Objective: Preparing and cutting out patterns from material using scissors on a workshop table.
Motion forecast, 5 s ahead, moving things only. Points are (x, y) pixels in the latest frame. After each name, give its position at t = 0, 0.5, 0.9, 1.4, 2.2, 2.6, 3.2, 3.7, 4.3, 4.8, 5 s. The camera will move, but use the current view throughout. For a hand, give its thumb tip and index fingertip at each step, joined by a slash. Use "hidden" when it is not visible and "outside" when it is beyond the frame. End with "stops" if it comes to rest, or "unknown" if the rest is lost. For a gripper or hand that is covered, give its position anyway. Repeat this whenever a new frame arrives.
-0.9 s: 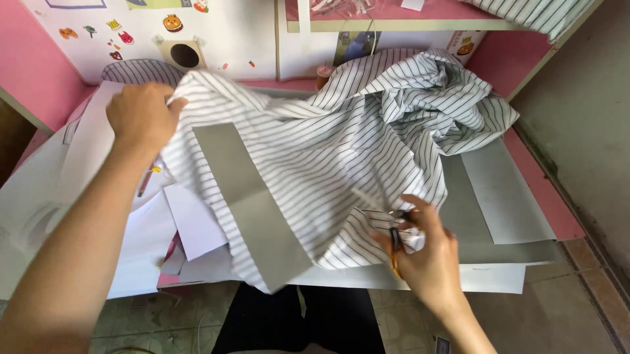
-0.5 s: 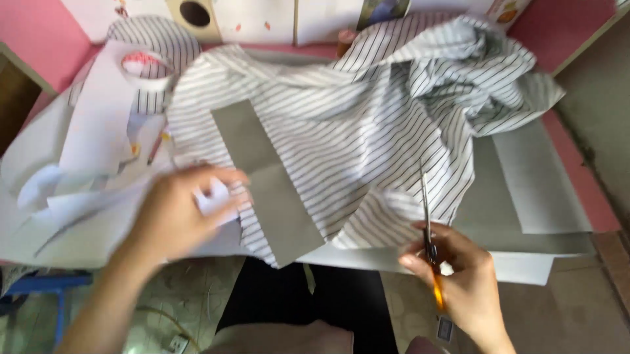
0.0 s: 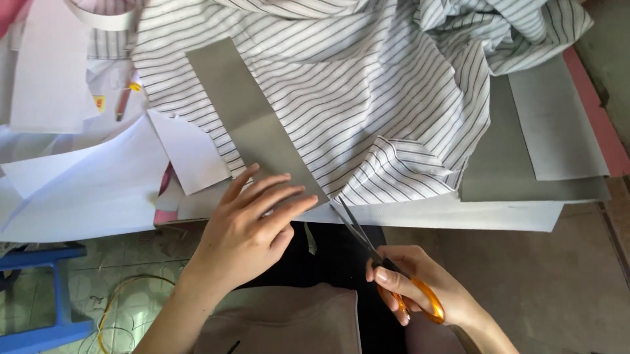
orange-handled scissors: (382, 260) (356, 245) (353, 242) (349, 241) (349, 243) (351, 241) (343, 236) (343, 234) (338, 219) (333, 214) (332, 215)
white striped fabric: (359, 88) (356, 88) (356, 90) (355, 89) (355, 89) (355, 88) (354, 88) (354, 87) (353, 84) (349, 81) (349, 81)
left hand: (288, 215)/(313, 200) (304, 198)/(317, 201) (302, 197)/(320, 197) (304, 197)/(321, 196) (307, 198)/(320, 198) (306, 199)/(320, 197) (307, 201)/(317, 200) (306, 200)/(317, 199) (297, 196)/(304, 193) (294, 193)/(302, 188) (293, 189)/(302, 190)
right hand: (374, 271)/(370, 286) (339, 251)/(349, 263) (333, 247)/(344, 255) (329, 250)/(344, 256) (326, 255)/(343, 260) (333, 248)/(346, 256) (318, 244)/(334, 252) (318, 245)/(338, 254) (313, 221)/(339, 243) (304, 218)/(325, 234) (305, 219)/(323, 234)

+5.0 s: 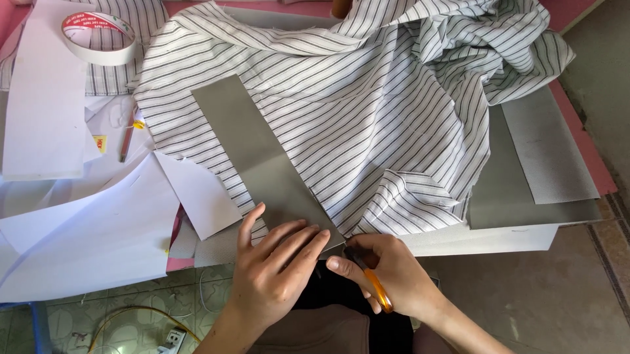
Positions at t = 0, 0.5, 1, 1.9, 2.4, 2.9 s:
orange-handled scissors: (352, 254) (354, 245) (343, 236) (341, 222) (334, 212) (332, 213)
white striped fabric: (360, 118) (362, 114) (358, 111) (365, 104) stops
left hand: (318, 235)/(326, 235) (315, 232)/(325, 233) (310, 235)/(322, 233) (315, 229)/(324, 229) (312, 224)/(322, 224) (313, 220)/(321, 220)
right hand: (326, 261)/(343, 273) (342, 259)/(359, 270) (334, 248)/(336, 255) (330, 237)/(335, 245) (349, 237)/(329, 235) (337, 227)/(316, 224)

